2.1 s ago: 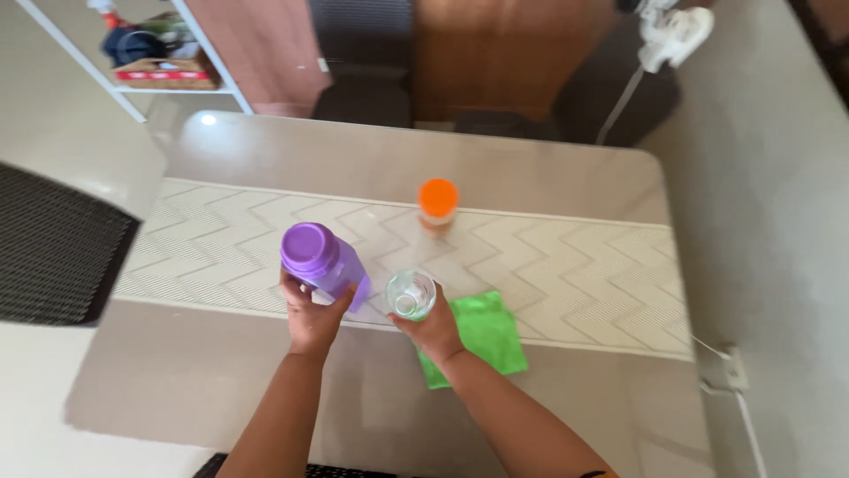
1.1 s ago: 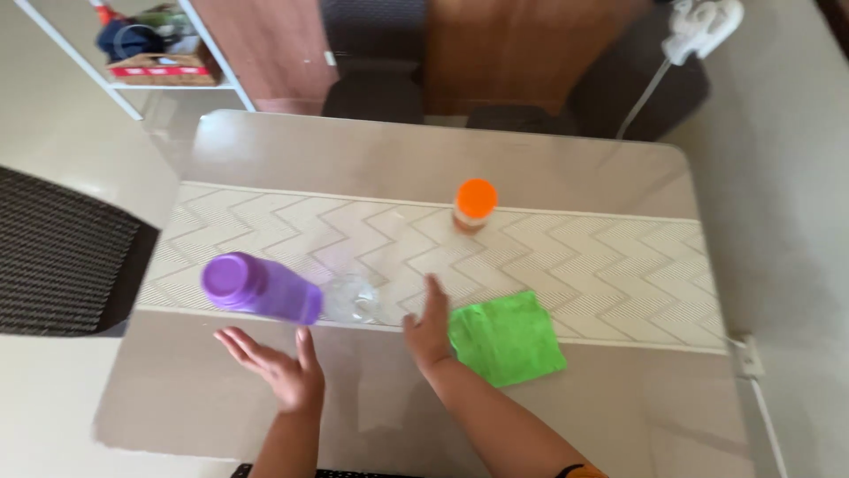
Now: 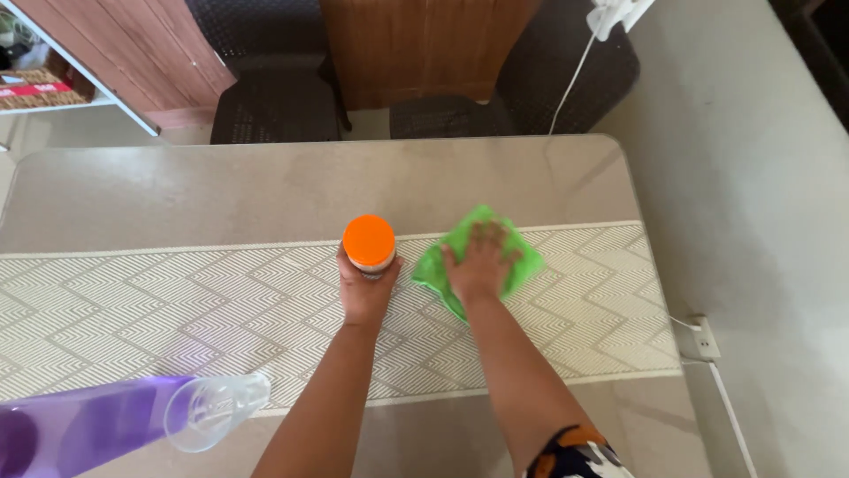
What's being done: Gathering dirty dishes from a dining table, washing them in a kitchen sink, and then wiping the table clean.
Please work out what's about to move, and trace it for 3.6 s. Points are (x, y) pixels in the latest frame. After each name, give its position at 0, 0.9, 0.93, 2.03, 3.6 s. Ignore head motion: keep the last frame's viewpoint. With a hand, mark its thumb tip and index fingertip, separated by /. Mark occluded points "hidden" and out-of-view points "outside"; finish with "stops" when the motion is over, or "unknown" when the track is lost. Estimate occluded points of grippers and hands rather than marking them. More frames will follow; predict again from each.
green cleaning cloth: (476, 262) (407, 241) (401, 247) (544, 235) (477, 287)
jar with orange lid: (369, 248) (332, 261) (333, 262) (362, 257) (359, 271)
left hand: (406, 263)/(349, 240) (372, 262)/(314, 260) (373, 263)/(314, 261) (402, 266)/(345, 254) (398, 281)/(341, 271)
right hand: (444, 253)/(476, 228) (381, 248)/(389, 208) (378, 256)/(381, 215) (520, 216)/(564, 202) (436, 288)/(449, 258)

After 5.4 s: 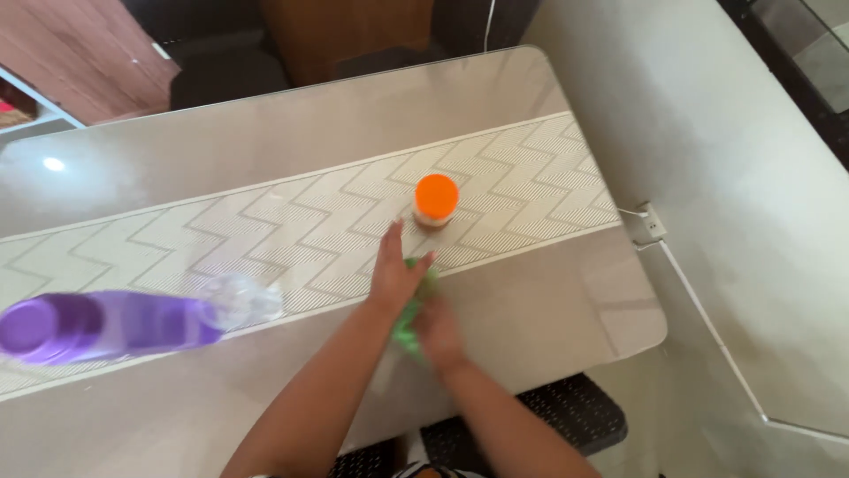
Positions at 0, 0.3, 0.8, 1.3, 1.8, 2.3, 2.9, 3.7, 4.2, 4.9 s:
purple water bottle: (113, 325) (113, 325) (113, 325) (113, 325) (113, 325) outside outside outside hidden hidden
clear drinking glass: (240, 301) (240, 301) (240, 301) (240, 301) (240, 301) (196, 281) (39, 297) outside outside outside
green cleaning cloth: (414, 308) (543, 324) (342, 312) (224, 328) (94, 366) (94, 366) (94, 366) (94, 366) hidden hidden
left hand: (431, 261)/(397, 224) (351, 327)/(349, 310) (319, 333)/(316, 322) (259, 348)/(258, 342) (167, 352)/(129, 331) (145, 323)/(121, 262) (63, 354)/(37, 322) outside outside outside
right hand: (430, 310)/(425, 288) (541, 317)/(563, 296) (356, 322)/(369, 290) (281, 329)/(294, 296) (229, 316)/(280, 273) (230, 295)/(284, 261) (131, 309)/(175, 268) outside outside outside

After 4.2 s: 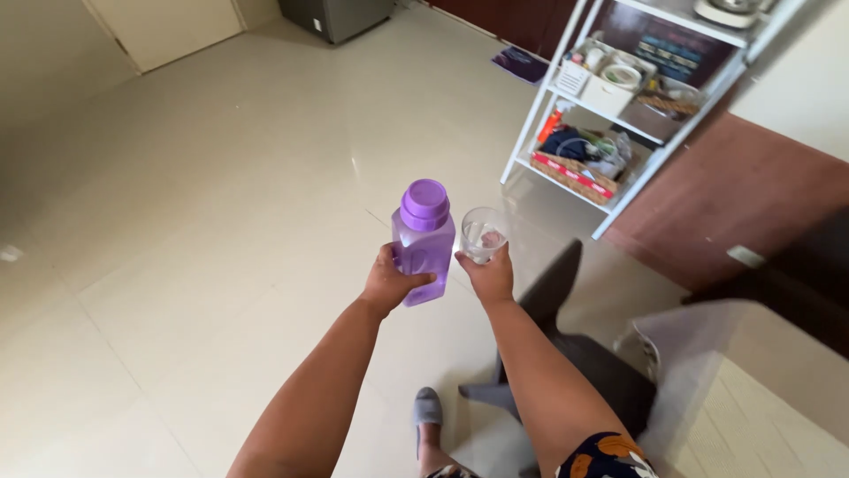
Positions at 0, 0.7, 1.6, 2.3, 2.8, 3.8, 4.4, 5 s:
purple water bottle: (423, 243) (392, 117) (421, 4) outside outside outside outside outside
clear drinking glass: (483, 235) (450, 126) (468, 31) outside outside outside outside outside
left hand: (438, 281)/(402, 251) (402, 154)/(377, 139) (431, 33)/(411, 30) outside outside outside outside outside
right hand: (456, 253)/(487, 238) (425, 142)/(455, 134) (450, 41)/(472, 37) outside outside outside outside outside

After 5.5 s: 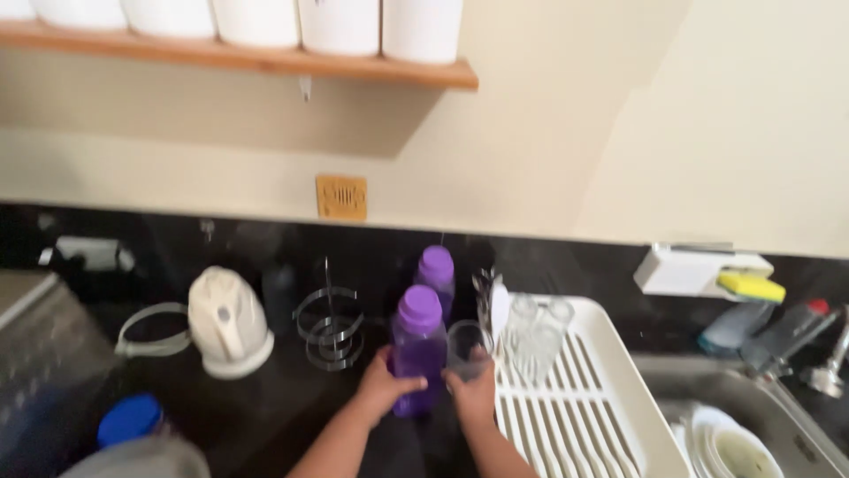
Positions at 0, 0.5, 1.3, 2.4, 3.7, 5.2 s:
clear drinking glass: (468, 351) (472, 354) (455, 366) outside (660, 439) hidden
left hand: (426, 383)/(402, 349) (428, 371)/(414, 335) (425, 393)/(414, 376) outside/(594, 467) outside/(589, 456) outside/(656, 455)
right hand: (446, 371)/(477, 349) (446, 367)/(477, 353) (426, 385)/(464, 372) outside (652, 459)/(670, 419) outside/(731, 474)

